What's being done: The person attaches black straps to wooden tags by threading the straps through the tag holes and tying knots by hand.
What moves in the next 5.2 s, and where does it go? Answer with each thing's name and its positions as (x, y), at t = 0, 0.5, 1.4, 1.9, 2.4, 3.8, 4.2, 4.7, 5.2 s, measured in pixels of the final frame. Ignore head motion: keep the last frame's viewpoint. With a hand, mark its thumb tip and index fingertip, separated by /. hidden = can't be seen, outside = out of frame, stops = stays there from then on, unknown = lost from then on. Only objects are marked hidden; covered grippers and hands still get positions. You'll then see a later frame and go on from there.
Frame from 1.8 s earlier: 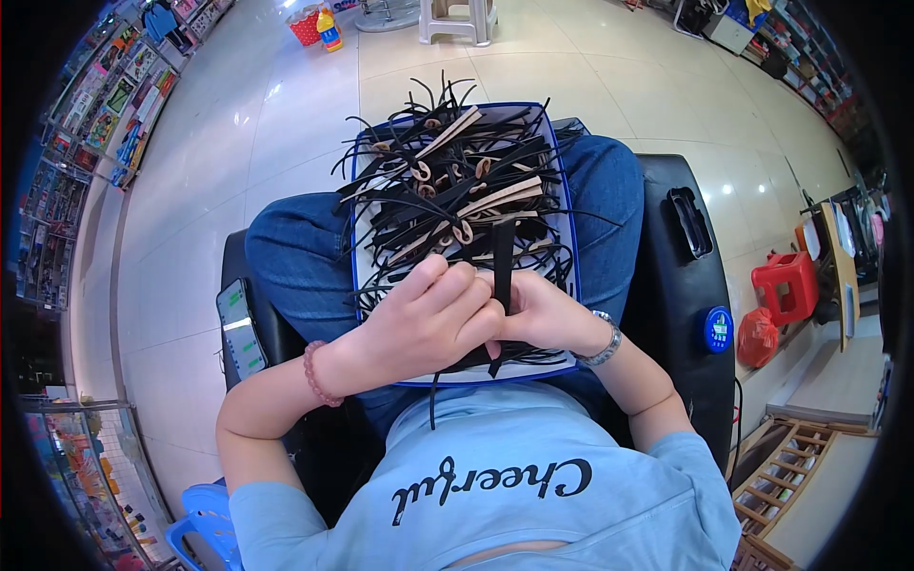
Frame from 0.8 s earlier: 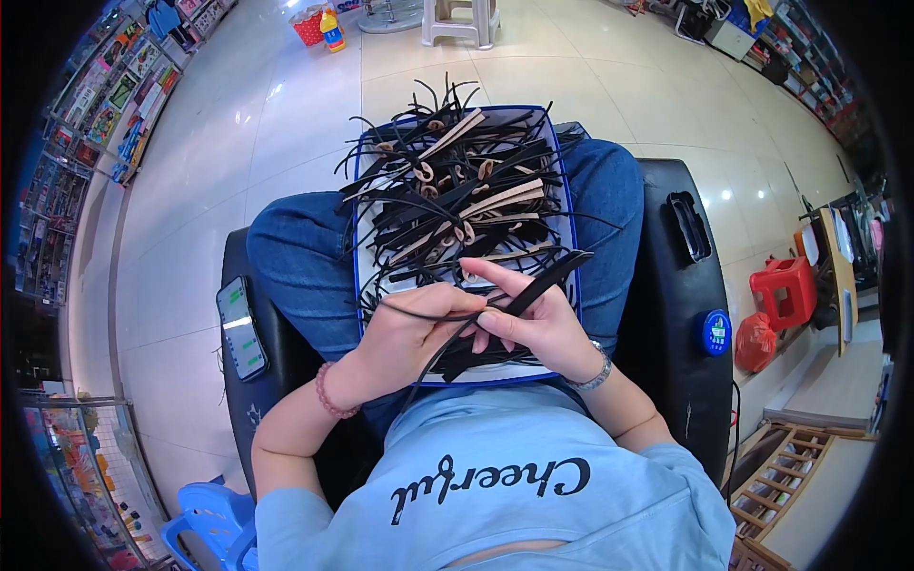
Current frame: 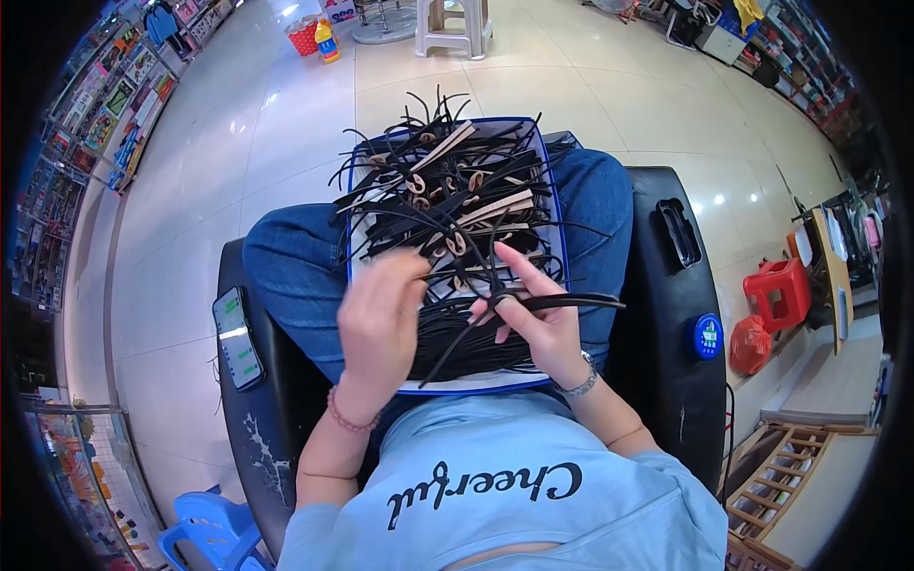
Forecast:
black and tan knotted strap bundle: (503, 300) (478, 306) (489, 308) (490, 299) (484, 301) (480, 310) (480, 308) (487, 319) (489, 322)
left hand: (427, 288)/(430, 270) (467, 293)/(460, 291) (466, 309)/(470, 301) (468, 330)/(470, 333) (465, 303)/(473, 286) (451, 301)/(467, 291) (437, 296)/(462, 293) (444, 301)/(450, 292) (461, 324)/(484, 299)
right hand: (498, 303)/(496, 246) (474, 313)/(476, 254) (474, 312)/(466, 261) (494, 300)/(494, 242) (470, 312)/(475, 245) (478, 324)/(458, 281) (483, 324)/(453, 279) (487, 327)/(469, 262) (491, 329)/(472, 264)

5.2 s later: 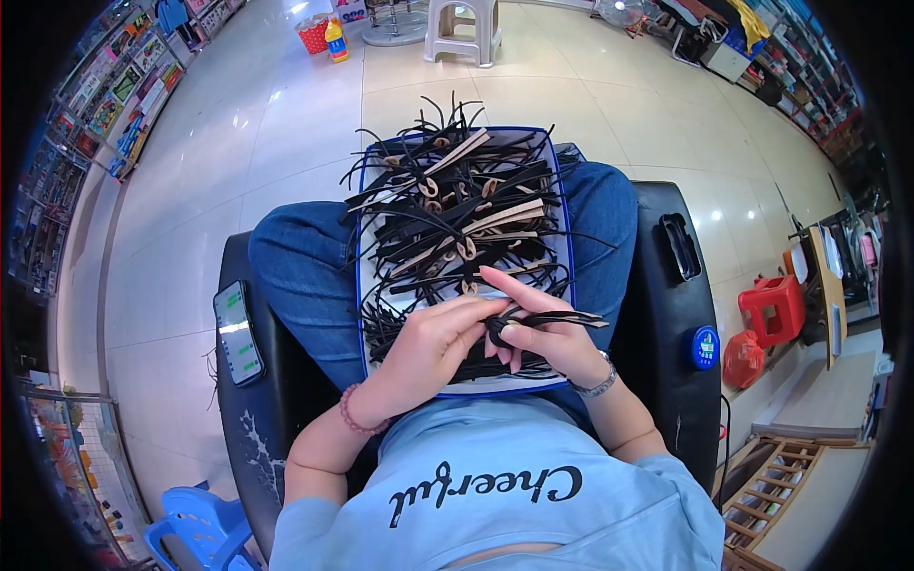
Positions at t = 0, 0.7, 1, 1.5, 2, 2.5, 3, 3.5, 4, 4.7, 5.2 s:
black and tan knotted strap bundle: (501, 325) (508, 347) (505, 319) (500, 322) (493, 302) (486, 265) (484, 260) (483, 265) (473, 252) (461, 303) (475, 295)
left hand: (474, 326)/(498, 303) (490, 356)/(486, 354) (490, 329)/(480, 329) (479, 333)/(479, 328) (476, 314)/(463, 302) (459, 256)/(459, 233) (467, 282)/(463, 267) (470, 266)/(468, 256) (464, 255)/(460, 246) (453, 250)/(478, 269) (453, 252)/(477, 263)
right hand: (503, 333)/(486, 268) (515, 350)/(464, 286) (508, 326)/(476, 251) (508, 333)/(468, 260) (505, 313)/(485, 231) (509, 256)/(492, 222) (514, 260)/(501, 217) (503, 269)/(499, 222) (516, 304)/(524, 270) (466, 320)/(464, 294) (478, 323)/(482, 313)

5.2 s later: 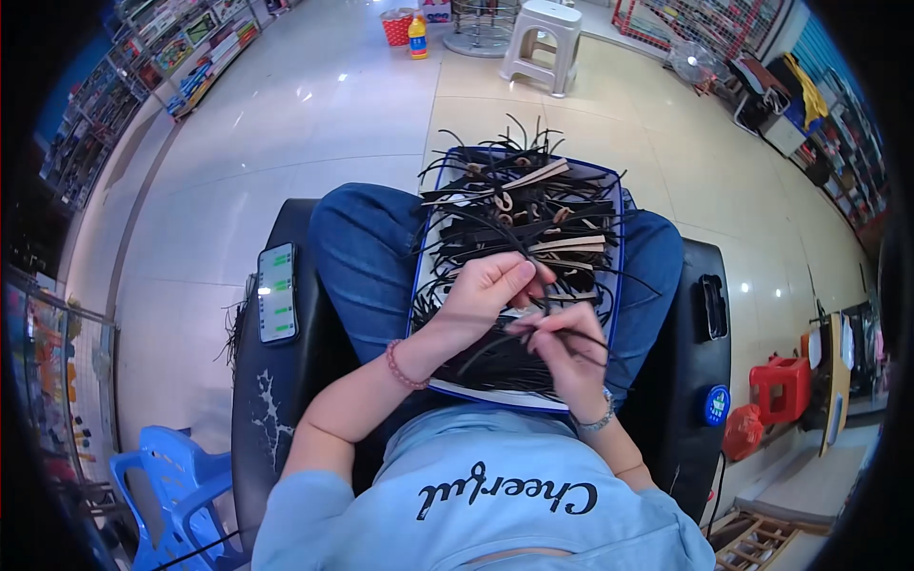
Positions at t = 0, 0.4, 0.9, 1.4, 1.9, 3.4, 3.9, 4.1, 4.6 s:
black and tan knotted strap bundle: (540, 308) (250, 233) hidden hidden hidden hidden hidden hidden hidden
left hand: (531, 265)/(545, 280) (247, 269)/(260, 282) (264, 325)/(252, 283) (273, 337)/(255, 282) stops
right hand: (536, 335)/(543, 326) (539, 315)/(575, 252) (556, 317)/(575, 270) (559, 312)/(566, 267) (650, 466)/(577, 386) outside outside unknown

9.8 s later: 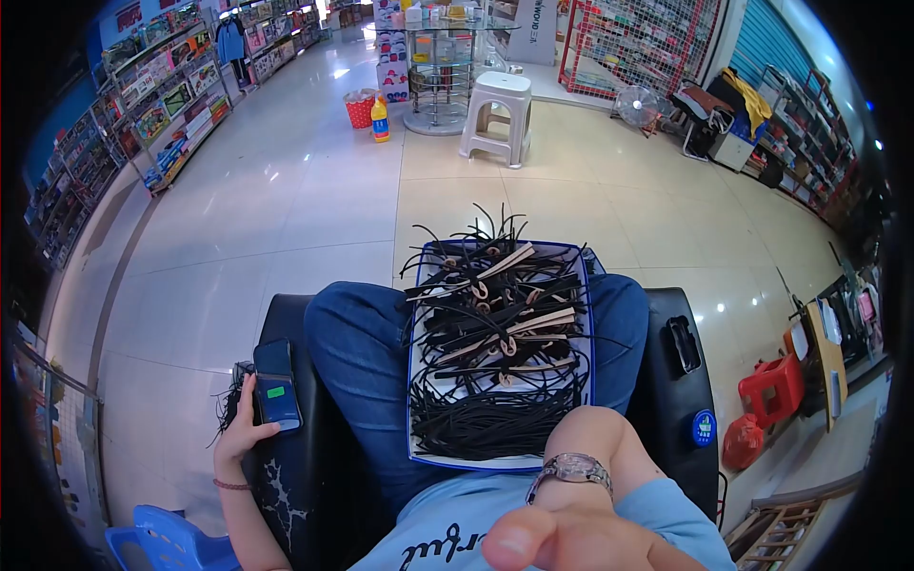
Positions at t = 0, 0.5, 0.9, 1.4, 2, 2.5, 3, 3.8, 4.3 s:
thin black cord: hidden hidden hidden hidden hidden hidden hidden (536, 352) (554, 338)
right hand: outside (715, 549)/(600, 562) (654, 553)/(581, 569) (663, 563)/outside (573, 358)/(556, 327) (526, 428)/(526, 412) (521, 428)/(521, 418) (541, 363)/(541, 353) (556, 338)/(552, 328)

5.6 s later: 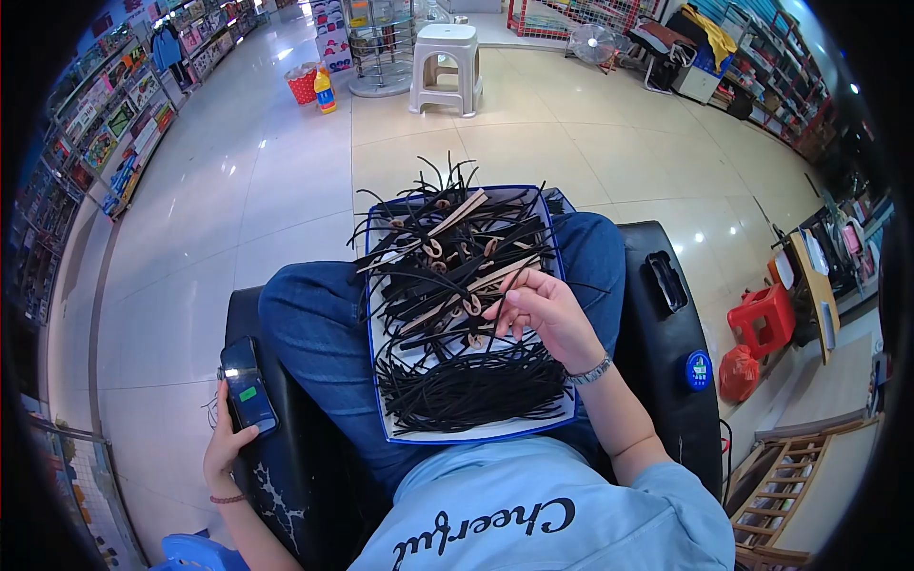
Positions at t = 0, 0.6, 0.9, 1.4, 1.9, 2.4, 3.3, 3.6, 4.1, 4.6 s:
right hand: (512, 290)/(505, 291) (510, 295)/(502, 300) (506, 295)/(500, 303) (501, 304)/(494, 300) (503, 298)/(495, 305) (500, 305)/(493, 300) (505, 300)/(493, 285) (499, 307)/(491, 279) unknown

